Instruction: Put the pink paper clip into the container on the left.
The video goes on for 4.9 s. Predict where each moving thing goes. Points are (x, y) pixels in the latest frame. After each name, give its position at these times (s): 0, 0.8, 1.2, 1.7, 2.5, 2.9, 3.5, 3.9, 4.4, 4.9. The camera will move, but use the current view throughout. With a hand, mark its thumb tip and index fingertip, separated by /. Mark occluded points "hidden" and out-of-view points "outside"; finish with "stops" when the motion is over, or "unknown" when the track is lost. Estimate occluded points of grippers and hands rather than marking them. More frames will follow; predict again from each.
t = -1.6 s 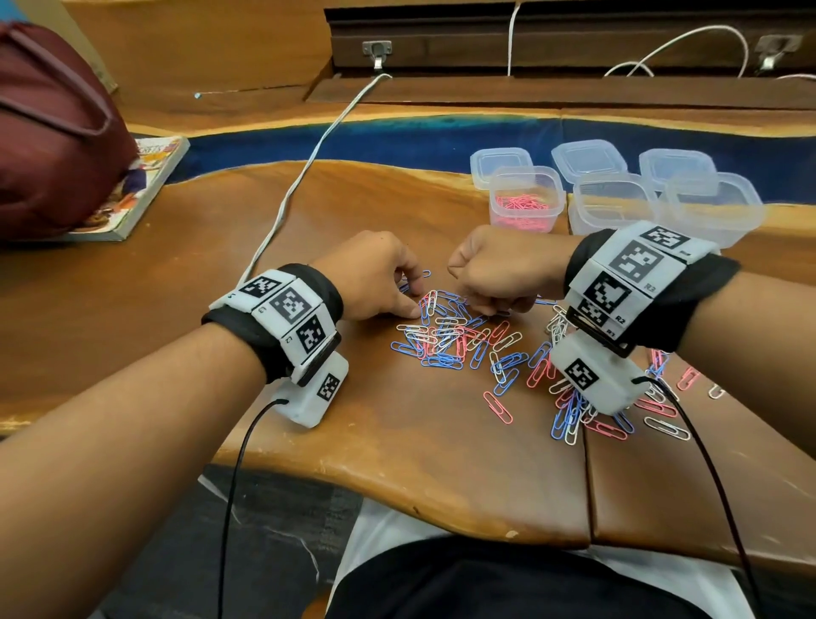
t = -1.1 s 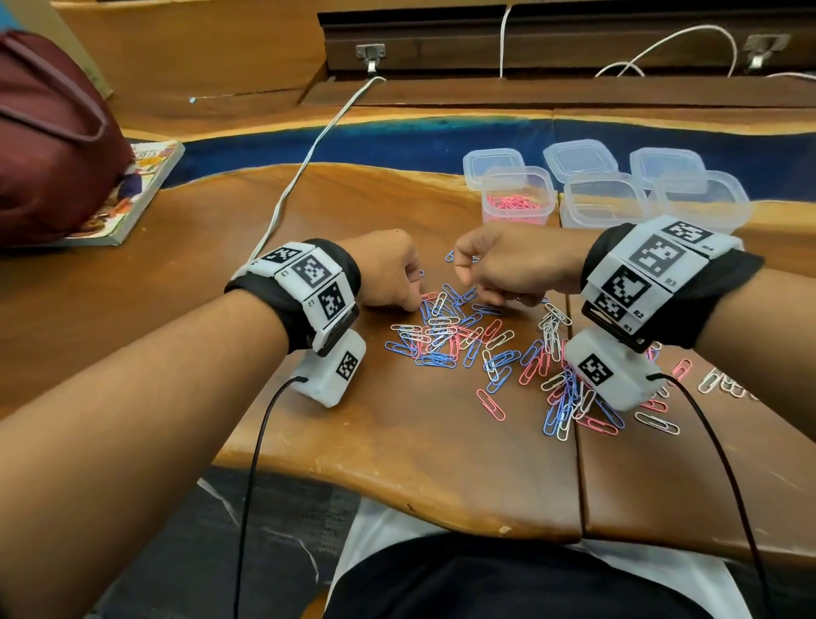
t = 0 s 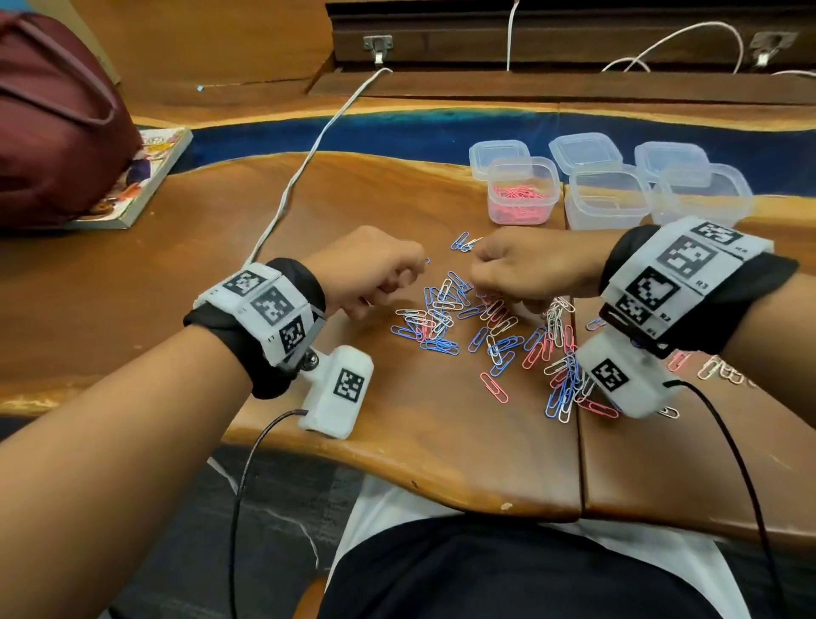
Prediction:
pink paper clip: (495, 388) (495, 388) (495, 388) (495, 388) (495, 388) (493, 388) (472, 398) (475, 399) (497, 281) hidden
bunch of pink paper clips: hidden hidden hidden (418, 308) (416, 312) hidden hidden hidden (475, 309) hidden
left hand: (417, 271)/(405, 283) (423, 325)/(421, 318) (426, 333)/(415, 324) (418, 313)/(397, 323) (435, 298)/(438, 302) (500, 404)/(501, 386) (477, 399)/(465, 377) (473, 397)/(455, 398) (511, 281)/(476, 289) (557, 278)/(518, 312)
right hand: (477, 284)/(489, 297) (488, 289)/(477, 307) (497, 285)/(507, 300) (507, 286)/(516, 302) (494, 312)/(504, 314) (498, 321)/(503, 316) (529, 282)/(539, 287) (601, 314)/(560, 309) (556, 347)/(576, 335) (559, 343)/(578, 337)

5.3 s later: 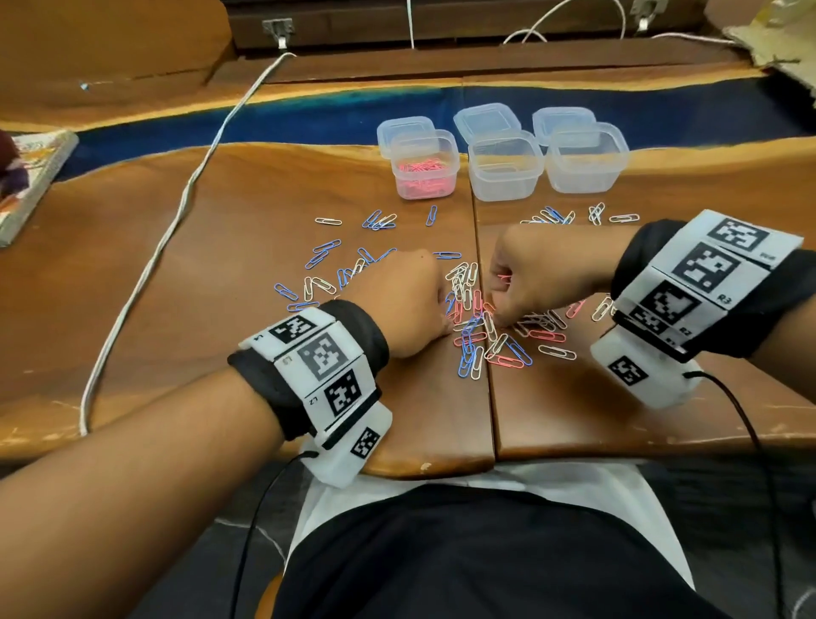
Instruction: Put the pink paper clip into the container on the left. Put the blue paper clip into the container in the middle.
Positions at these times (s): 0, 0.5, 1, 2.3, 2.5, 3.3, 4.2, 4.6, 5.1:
bunch of pink paper clips: hidden hidden hidden hidden (393, 313) hidden (364, 149) (427, 161) hidden
left hand: (447, 316)/(426, 316) (440, 275)/(424, 280) (480, 306)/(442, 295) (427, 253)/(400, 268) (441, 272)/(419, 284) (464, 334)/(448, 336) (386, 137)/(386, 123) (435, 127)/(440, 135) (451, 182)/(462, 182)
right hand: (493, 325)/(517, 304) (512, 282)/(520, 284) (488, 282)/(509, 277) (468, 311)/(471, 288) (464, 299)/(475, 285) (511, 263)/(522, 258) (406, 102)/(422, 119) (517, 134)/(512, 146) (524, 328)/(517, 334)

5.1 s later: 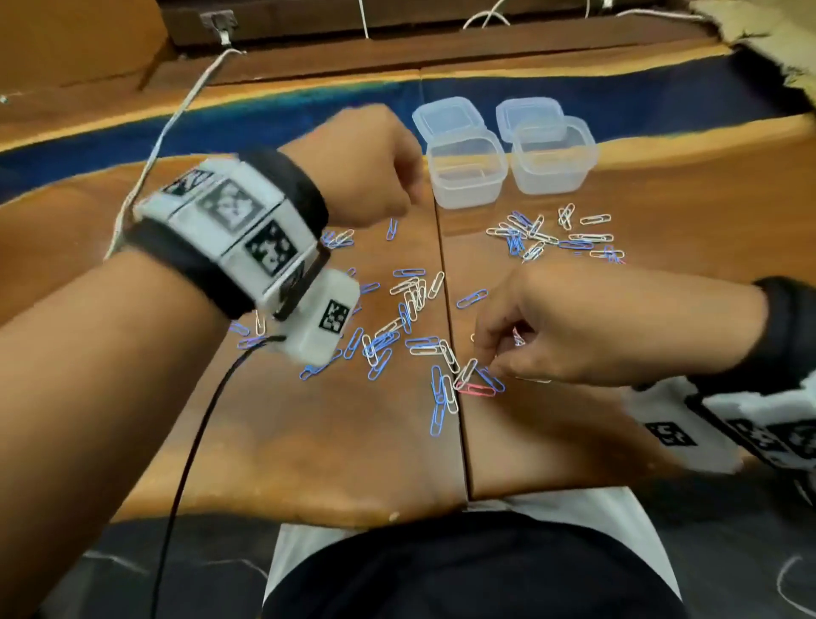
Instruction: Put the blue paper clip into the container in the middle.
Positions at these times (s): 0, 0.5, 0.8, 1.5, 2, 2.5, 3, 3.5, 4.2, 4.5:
pink paper clip: (477, 389) (473, 399) (477, 420) hidden hidden hidden hidden hidden hidden hidden
bunch of pink paper clips: hidden hidden hidden hidden hidden hidden hidden hidden (502, 268) (485, 260)
left hand: (405, 198)/(417, 197) (454, 347)/(454, 343) (473, 344)/(486, 347) (517, 362)/(517, 350) (522, 361)/(514, 351) (530, 343)/(514, 339) (517, 259)/(487, 273) (508, 294)/(492, 288) (502, 257)/(502, 261) (497, 257)/(500, 244)
right hand: (490, 362)/(483, 368) (468, 396)/(483, 392) (484, 412)/(494, 417) (636, 295)/(656, 288) (549, 331)/(550, 326) (542, 317)/(545, 312) (522, 339)/(535, 332) (542, 334)/(541, 344) (575, 284)/(591, 292) (674, 222)/(650, 214)

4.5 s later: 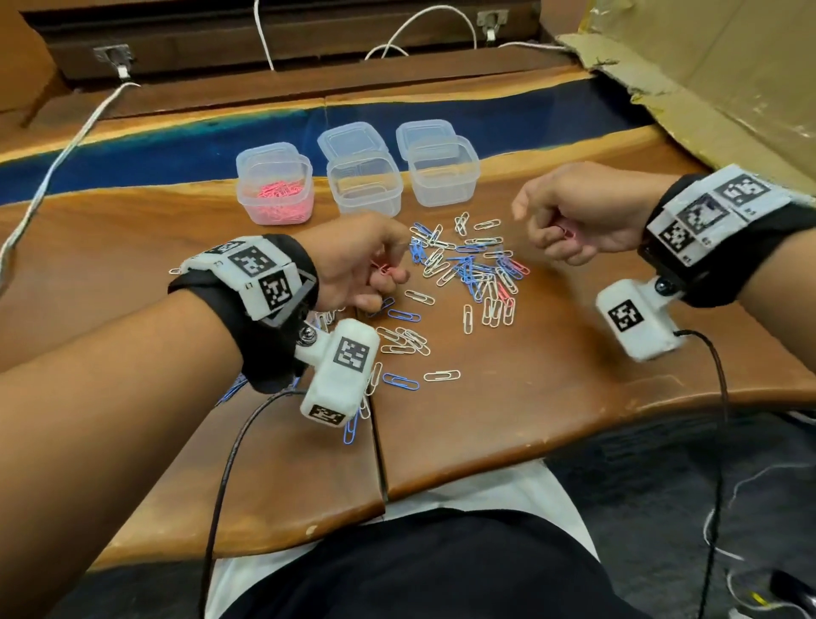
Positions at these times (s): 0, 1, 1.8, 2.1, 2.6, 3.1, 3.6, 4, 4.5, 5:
bunch of pink paper clips: (383, 268) hidden hidden (406, 166) hidden hidden hidden hidden hidden hidden
left hand: (394, 264)/(393, 252) (516, 251)/(516, 247) (528, 239)/(509, 244) (418, 162)/(416, 156) (221, 146)/(244, 137) (268, 140)/(277, 150) (224, 265)/(242, 251) (235, 266)/(230, 269) (213, 266)/(214, 262) (161, 277)/(151, 293)
right hand: (542, 220)/(522, 215) (558, 238)/(568, 240) (575, 246)/(571, 242) (541, 220)/(527, 222) (296, 143)/(278, 154) (286, 134)/(285, 141) (299, 252)/(284, 256) (300, 264)/(321, 266) (297, 251)/(283, 253) (264, 264)/(279, 263)

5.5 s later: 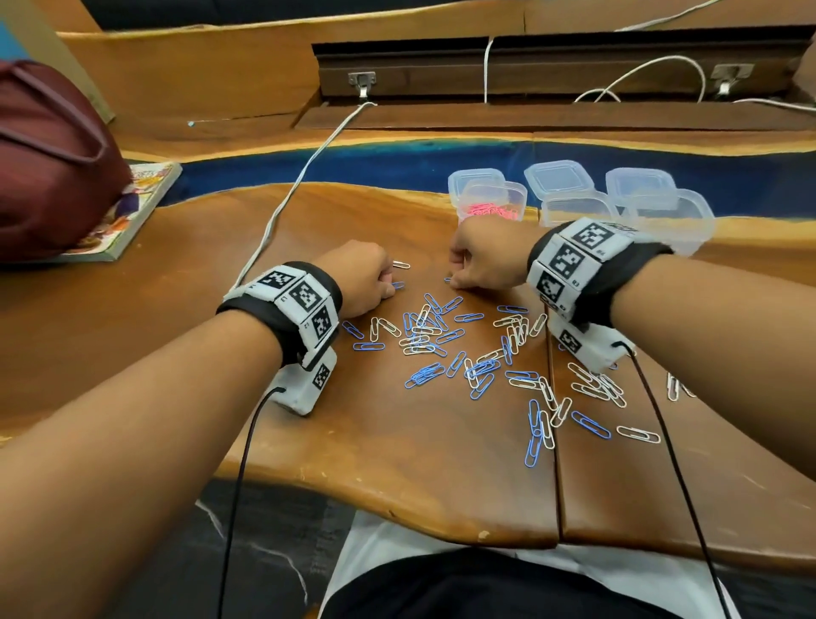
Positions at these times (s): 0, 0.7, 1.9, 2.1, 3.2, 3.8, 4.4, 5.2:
bunch of blue paper clips: hidden (481, 278) (430, 275) (450, 283) hidden (487, 301) (483, 301) (479, 301)
bunch of blue paper clips: hidden hidden hidden hidden (393, 249) (351, 281) hidden hidden
left hand: (391, 288)/(381, 291) (378, 244)/(366, 253) (385, 151)/(389, 197) (396, 165)/(404, 193) (381, 268)/(383, 255) (339, 296)/(355, 279) (368, 341)/(356, 347) (417, 357)/(406, 344)
right hand: (448, 281)/(464, 279) (458, 271)/(454, 286) (446, 289)/(405, 280) (421, 276)/(432, 277) (463, 295)/(458, 297) (471, 311)/(455, 309) (452, 340)/(468, 335) (470, 329)/(470, 324)

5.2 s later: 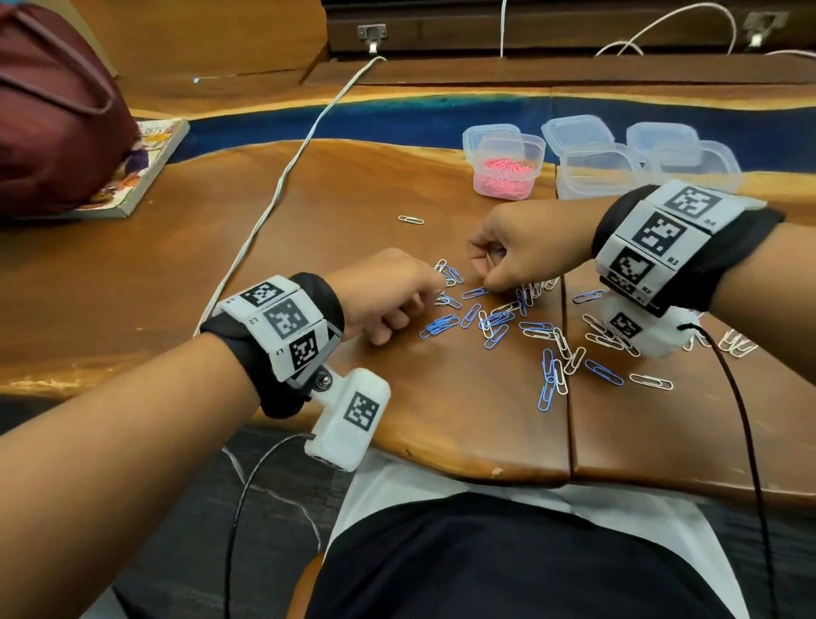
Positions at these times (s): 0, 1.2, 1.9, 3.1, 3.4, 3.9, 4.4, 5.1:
bunch of blue paper clips: (495, 253) (553, 254) hidden hidden hidden hidden hidden hidden
bunch of blue paper clips: hidden (446, 283) hidden (468, 284) (484, 255) (579, 123) (619, 165) hidden
left hand: (433, 305)/(423, 291) (484, 245)/(476, 269) (512, 321)/(498, 314) (492, 263)/(501, 275) (511, 224)/(512, 229) (586, 98)/(605, 97) (634, 122)/(643, 126) (616, 221)/(613, 226)
right hand: (485, 281)/(485, 276) (539, 258)/(512, 240) (519, 304)/(528, 296) (487, 263)/(508, 284) (491, 239)/(516, 240) (612, 121)/(615, 143) (677, 125)/(668, 141) (643, 252)/(653, 252)

